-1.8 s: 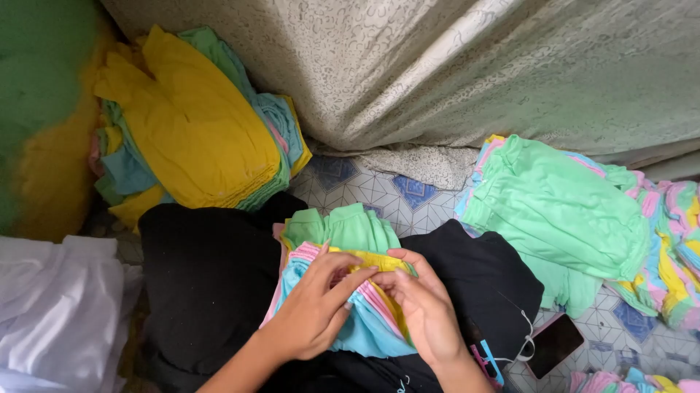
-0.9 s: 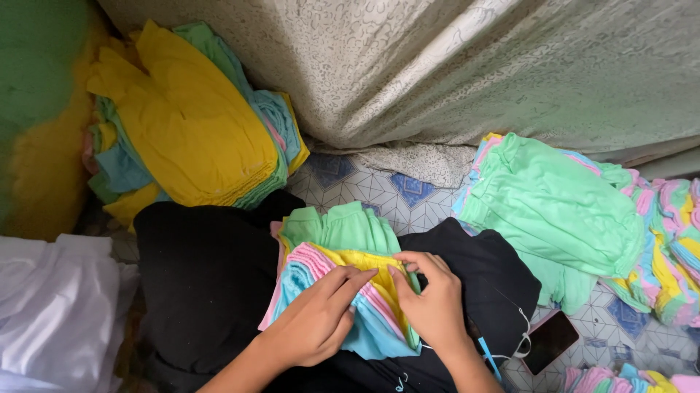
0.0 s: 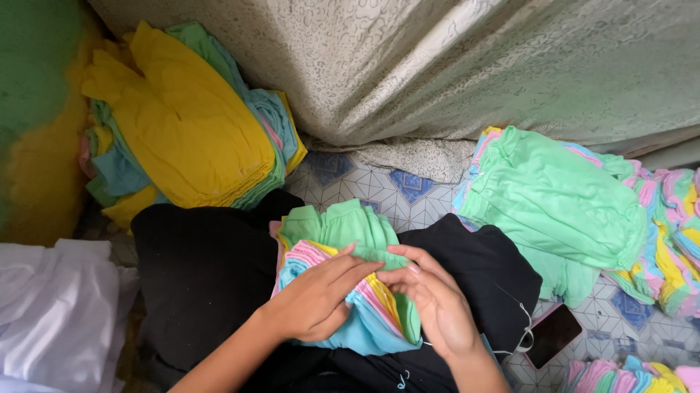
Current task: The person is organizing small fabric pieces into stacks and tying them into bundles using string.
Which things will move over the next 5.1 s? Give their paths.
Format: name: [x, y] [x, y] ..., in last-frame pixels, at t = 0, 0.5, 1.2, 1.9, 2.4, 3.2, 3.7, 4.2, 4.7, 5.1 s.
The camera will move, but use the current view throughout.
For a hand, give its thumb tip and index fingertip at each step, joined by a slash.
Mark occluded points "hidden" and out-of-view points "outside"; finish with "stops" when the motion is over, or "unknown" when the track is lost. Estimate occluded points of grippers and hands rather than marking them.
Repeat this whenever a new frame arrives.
left hand: [342, 307]/[376, 264] [328, 323]/[360, 277] [340, 314]/[372, 269] [336, 305]/[369, 266] [334, 310]/[372, 267] [331, 316]/[369, 269] [334, 312]/[369, 261] [330, 320]/[374, 270] stops
right hand: [417, 270]/[392, 250] [394, 264]/[393, 251] [393, 268]/[397, 244] [376, 288]/[392, 245] [413, 254]/[386, 252] [396, 272]/[390, 258] [382, 278]/[381, 242] [398, 255]/[383, 247] [398, 277]/[394, 264] [384, 287]/[382, 253]

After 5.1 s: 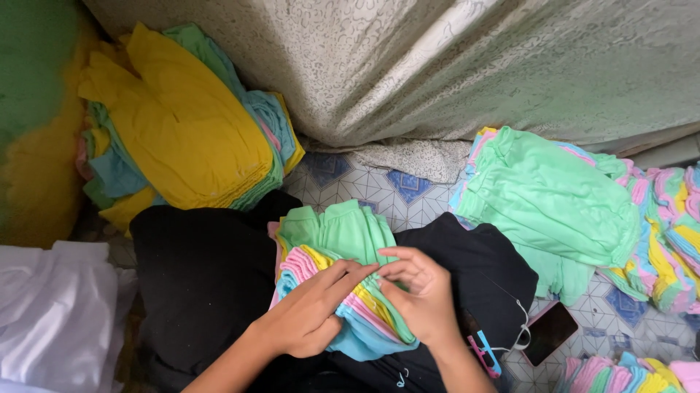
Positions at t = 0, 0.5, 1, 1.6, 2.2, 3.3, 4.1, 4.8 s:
white string with needle: [522, 332] [522, 332] [458, 351] [506, 347] [449, 348] [460, 348] [463, 343] [456, 343]
left hand: [333, 321]/[373, 268] [332, 312]/[370, 263] [342, 301]/[379, 255] [356, 299]/[374, 243] [350, 300]/[371, 243] [353, 305]/[373, 248] [350, 296]/[368, 255] [360, 313]/[374, 280]
right hand: [382, 288]/[380, 254] [408, 283]/[385, 247] [510, 314]/[509, 294] [395, 318]/[388, 311] [363, 333]/[362, 333] [374, 331]/[369, 319] [364, 294]/[365, 266] [368, 297]/[367, 288]

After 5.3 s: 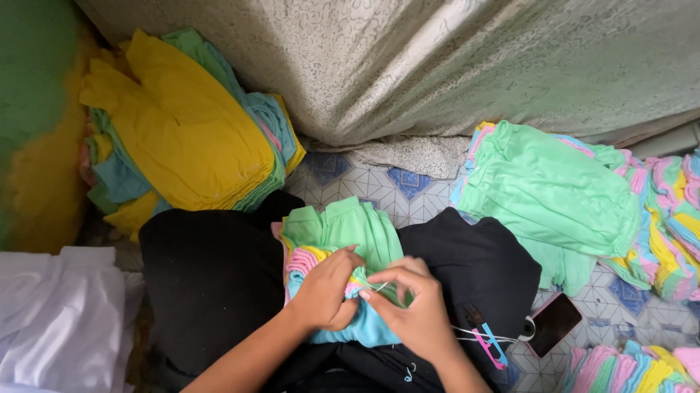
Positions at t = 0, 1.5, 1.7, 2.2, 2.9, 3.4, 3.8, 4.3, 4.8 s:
white string with needle: [459, 333] [453, 328] [393, 283] [436, 272] [494, 258] [488, 255] [485, 261] [480, 260] [493, 264]
left hand: [354, 297]/[364, 267] [346, 297]/[363, 264] [342, 300]/[361, 269] [334, 302]/[355, 269] [351, 295]/[369, 265] [356, 292]/[368, 260] [358, 297]/[368, 263] [357, 302]/[365, 273] [365, 283]/[371, 255]
right hand: [365, 298]/[369, 285] [365, 279]/[369, 279] [378, 290]/[382, 292] unknown

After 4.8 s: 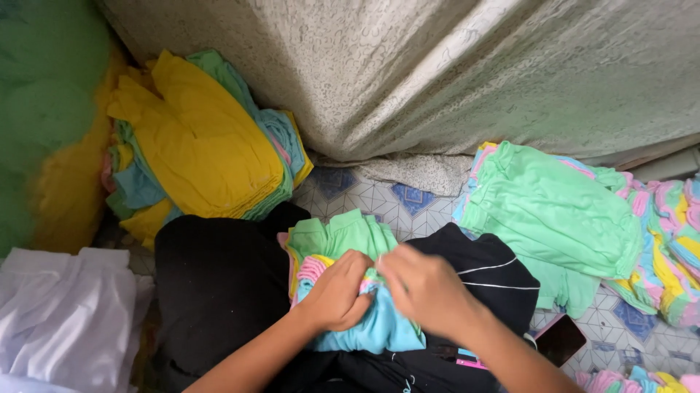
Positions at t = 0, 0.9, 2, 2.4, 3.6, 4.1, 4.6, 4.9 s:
white string with needle: [490, 276] [489, 277] hidden hidden [390, 257] [447, 273] [453, 283] [447, 297]
left hand: [367, 294]/[373, 267] [359, 297]/[364, 272] [356, 298]/[361, 274] [360, 301]/[366, 277] [362, 307]/[367, 281] [359, 309]/[365, 285] [352, 311]/[358, 288] [344, 324]/[351, 322]

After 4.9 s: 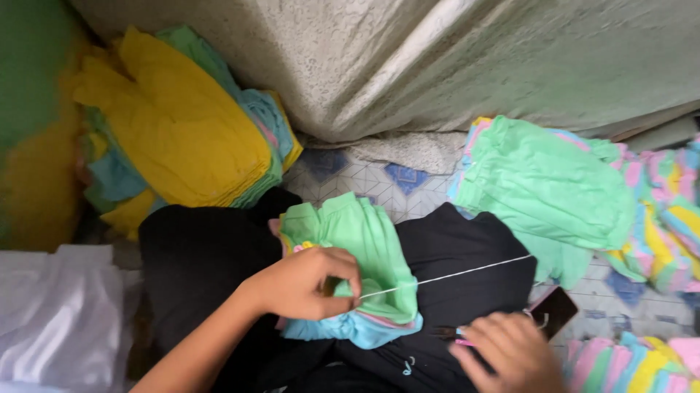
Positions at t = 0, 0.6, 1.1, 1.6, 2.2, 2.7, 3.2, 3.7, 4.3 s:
pink and blue thread snips: [459, 336] [400, 309] [371, 291] [444, 286] [480, 302] [488, 301] [495, 299] hidden hidden
white string with needle: [448, 275] [449, 263] [451, 259] [465, 248] [506, 252] [473, 253] [475, 252] [473, 274] [511, 261]
left hand: [345, 305]/[352, 303] [364, 272]/[367, 277] [365, 267]/[369, 271] [393, 255]/[395, 259] [416, 278]/[416, 279] [405, 289]/[402, 294] [408, 277]/[406, 283] [400, 303]/[413, 253] [355, 282]/[374, 247]
right hand: [467, 348]/[472, 332] [383, 310]/[380, 308] [362, 299]/[355, 297] [401, 275]/[394, 277] [428, 279]/[430, 264] [401, 310]/[421, 318] [426, 293]/[446, 303] [694, 304]/[693, 297] [405, 344]/[416, 312]

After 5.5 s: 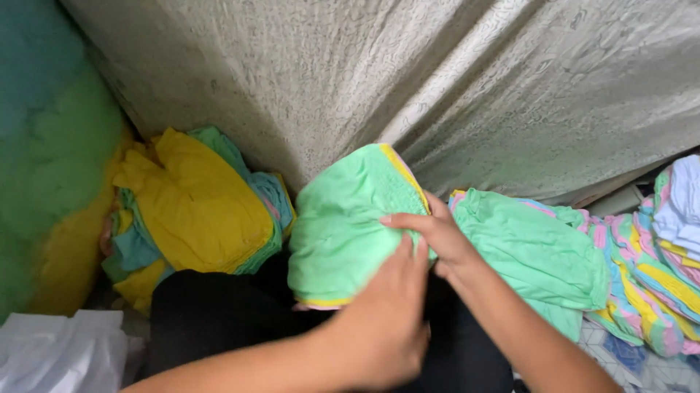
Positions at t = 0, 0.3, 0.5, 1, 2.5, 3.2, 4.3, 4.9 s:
stack of pastel children's pants: [355, 227] [397, 247] [373, 241] [350, 269] [322, 311] [322, 314] stops
left hand: [418, 318]/[426, 256] [372, 222]/[416, 165] [351, 161]/[353, 140] [305, 322]/[328, 283] [336, 307]/[345, 279] [338, 334]/[357, 295] [341, 325]/[355, 286] [344, 315]/[355, 287]
right hand: [394, 227]/[392, 204] [409, 225]/[399, 183] [433, 206]/[408, 153] [409, 349]/[373, 306] [360, 324]/[358, 315] [369, 307]/[367, 294] [363, 312]/[364, 293] [370, 312]/[365, 305]

